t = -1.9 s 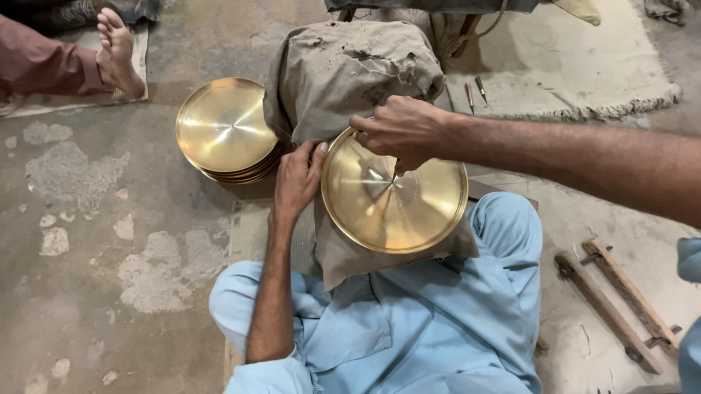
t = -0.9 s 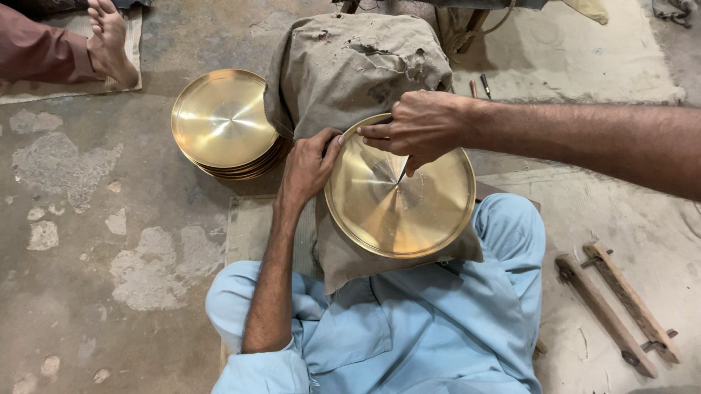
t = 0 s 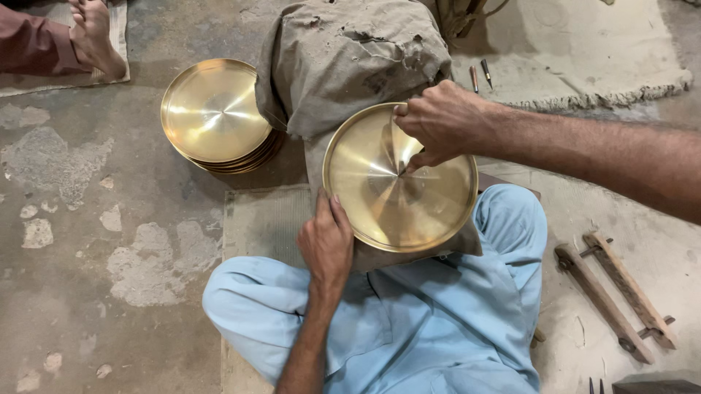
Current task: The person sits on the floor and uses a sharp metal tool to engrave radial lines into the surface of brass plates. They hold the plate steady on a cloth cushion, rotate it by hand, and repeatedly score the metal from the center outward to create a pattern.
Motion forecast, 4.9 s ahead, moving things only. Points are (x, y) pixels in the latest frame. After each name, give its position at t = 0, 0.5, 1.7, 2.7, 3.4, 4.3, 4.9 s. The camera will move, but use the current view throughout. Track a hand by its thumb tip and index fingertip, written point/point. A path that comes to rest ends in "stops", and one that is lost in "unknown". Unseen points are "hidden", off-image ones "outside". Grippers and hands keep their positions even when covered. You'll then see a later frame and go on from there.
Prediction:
metal divider scribing tool: (410, 156) (397, 156) (353, 149) (405, 161) (411, 155) stops
left hand: (335, 198)/(326, 186) (334, 149)/(331, 139) (334, 193)/(322, 177) (329, 154)/(329, 150) (336, 192)/(325, 175) (347, 205)/(333, 195) (340, 192)/(335, 177)
right hand: (410, 177)/(418, 116) (411, 171)/(357, 138) (379, 160)/(343, 153) (405, 158)/(368, 135) (412, 170)/(399, 112) (418, 168)/(429, 126) (418, 163)/(405, 114)

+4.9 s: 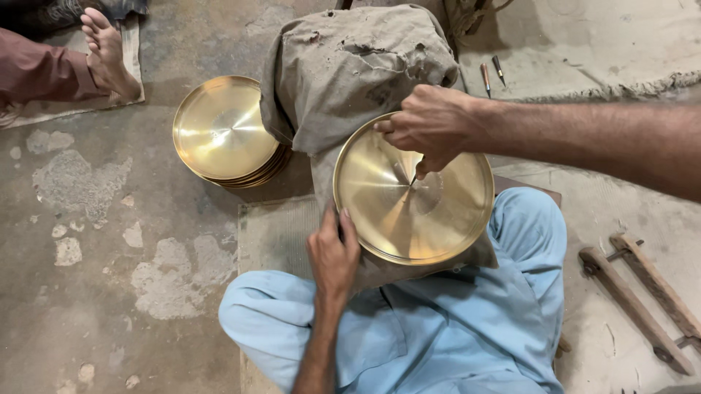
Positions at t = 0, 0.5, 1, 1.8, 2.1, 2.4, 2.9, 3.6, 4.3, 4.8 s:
round brass plate: (413, 187) (415, 188) (416, 185) (419, 180) (420, 181) (418, 181) (419, 180) (419, 180) (426, 182) (437, 179)
metal divider scribing tool: (416, 170) (410, 169) (419, 172) (420, 167) (399, 177) (362, 167) (421, 164) (405, 165) (380, 158) (410, 140)
left hand: (344, 211)/(339, 196) (339, 164)/(336, 160) (348, 210)/(339, 214) (358, 215)/(348, 221) (359, 216)/(350, 219) (361, 217)/(349, 223) (362, 217)/(352, 220) (360, 217)/(351, 218) (360, 176)/(354, 153) (384, 155)/(383, 140)
right hand: (423, 178)/(408, 129) (412, 175)/(386, 147) (426, 175)/(427, 141) (431, 175)/(435, 139) (402, 168)/(403, 157) (385, 170)/(407, 161) (429, 184)/(441, 134) (403, 157)/(409, 138) (369, 165)/(346, 143) (398, 124)/(385, 106)

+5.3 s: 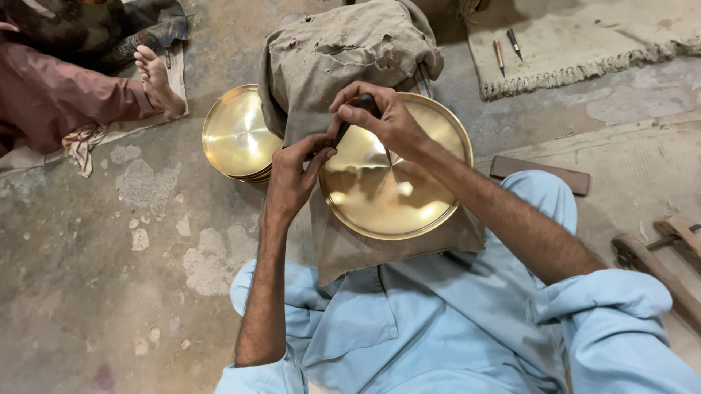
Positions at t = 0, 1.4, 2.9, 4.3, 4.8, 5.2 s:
metal divider scribing tool: (353, 115) (339, 126) stops
left hand: (333, 149)/(330, 135) (332, 164)/(326, 154) (289, 165)/(288, 155) (336, 150)/(329, 146) stops
right hand: (345, 111)/(339, 120) (319, 116)/(345, 139) (322, 112)/(344, 135) (324, 112)/(344, 137) (323, 114)/(342, 139) (324, 121)/(331, 136)

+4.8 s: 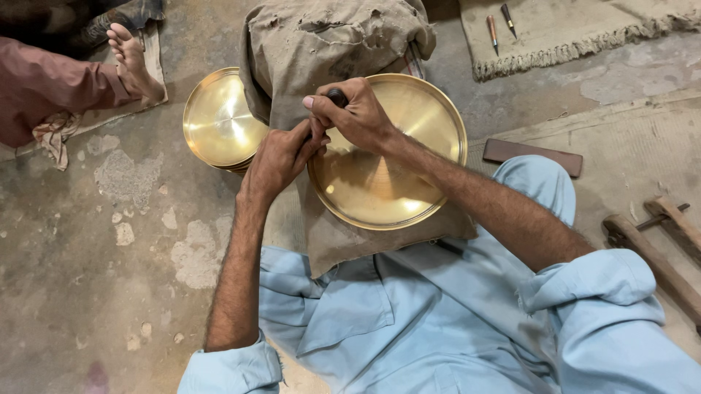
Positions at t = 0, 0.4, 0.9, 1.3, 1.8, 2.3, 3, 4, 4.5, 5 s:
metal divider scribing tool: (330, 108) (330, 110) (370, 127) (368, 131) (366, 130) (366, 128) (369, 128) (369, 127) (378, 124) (358, 139)
left hand: (325, 139)/(318, 132) (324, 142)/(317, 133) (293, 145)/(287, 134) (296, 151)/(295, 144) (303, 155)/(301, 140) (328, 114)/(320, 83) (341, 106)/(338, 87) (301, 132)/(304, 121) (298, 133)/(302, 124) (299, 138)/(302, 128)
right hand: (308, 100)/(330, 126) (309, 108)/(318, 123) (347, 103)/(345, 91) (336, 106)/(342, 96) (337, 101)/(332, 93) (336, 97)/(330, 93) (340, 95)/(336, 90) (342, 95)/(334, 95) (363, 84)/(356, 82) (323, 122)/(313, 123)

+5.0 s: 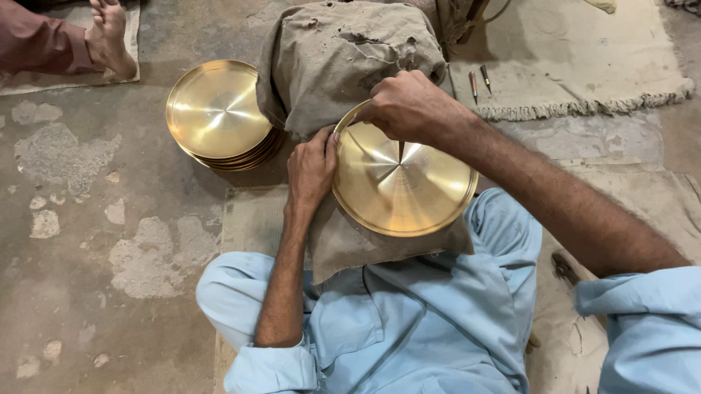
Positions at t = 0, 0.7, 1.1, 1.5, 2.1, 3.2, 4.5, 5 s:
metal divider scribing tool: (400, 142) (410, 139) (405, 141) (398, 135) (393, 136) (415, 133) (399, 151) (406, 149)
left hand: (335, 133)/(335, 126) (332, 142)/(333, 139) (332, 140)/(332, 138) (329, 135)/(332, 133) (332, 136)/(334, 136) (335, 168)/(332, 173) (334, 162)/(332, 163) (333, 163)/(333, 162)
right hand: (369, 120)/(357, 120) (414, 92)/(412, 101) (384, 116)/(360, 109) (364, 122)/(359, 117) (356, 124)/(356, 121) (393, 98)/(393, 93) (361, 124)/(367, 128) (398, 97)/(413, 106)

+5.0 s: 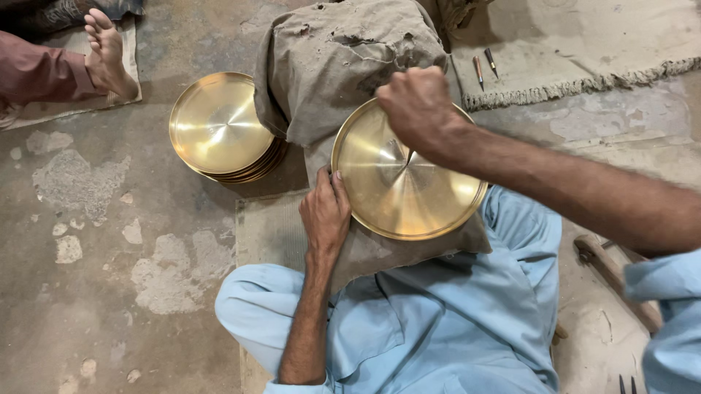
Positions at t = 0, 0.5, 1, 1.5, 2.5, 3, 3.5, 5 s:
metal divider scribing tool: (411, 152) (355, 157) (415, 138) (409, 152) (405, 153) (414, 136) (403, 141) (423, 140)
left hand: (337, 174)/(336, 172) (337, 178)/(334, 169) (337, 177)/(335, 166) (336, 171)/(334, 162) (334, 162)/(335, 157) (341, 174)/(340, 171) (339, 154)/(336, 147) (339, 163)/(336, 145)
right hand: (398, 99)/(415, 107) (361, 153)/(376, 157) (390, 99)/(389, 98) (378, 127)/(367, 118) (374, 122)/(386, 117) (398, 96)/(417, 99) (364, 124)/(349, 122) (433, 90)/(443, 103)

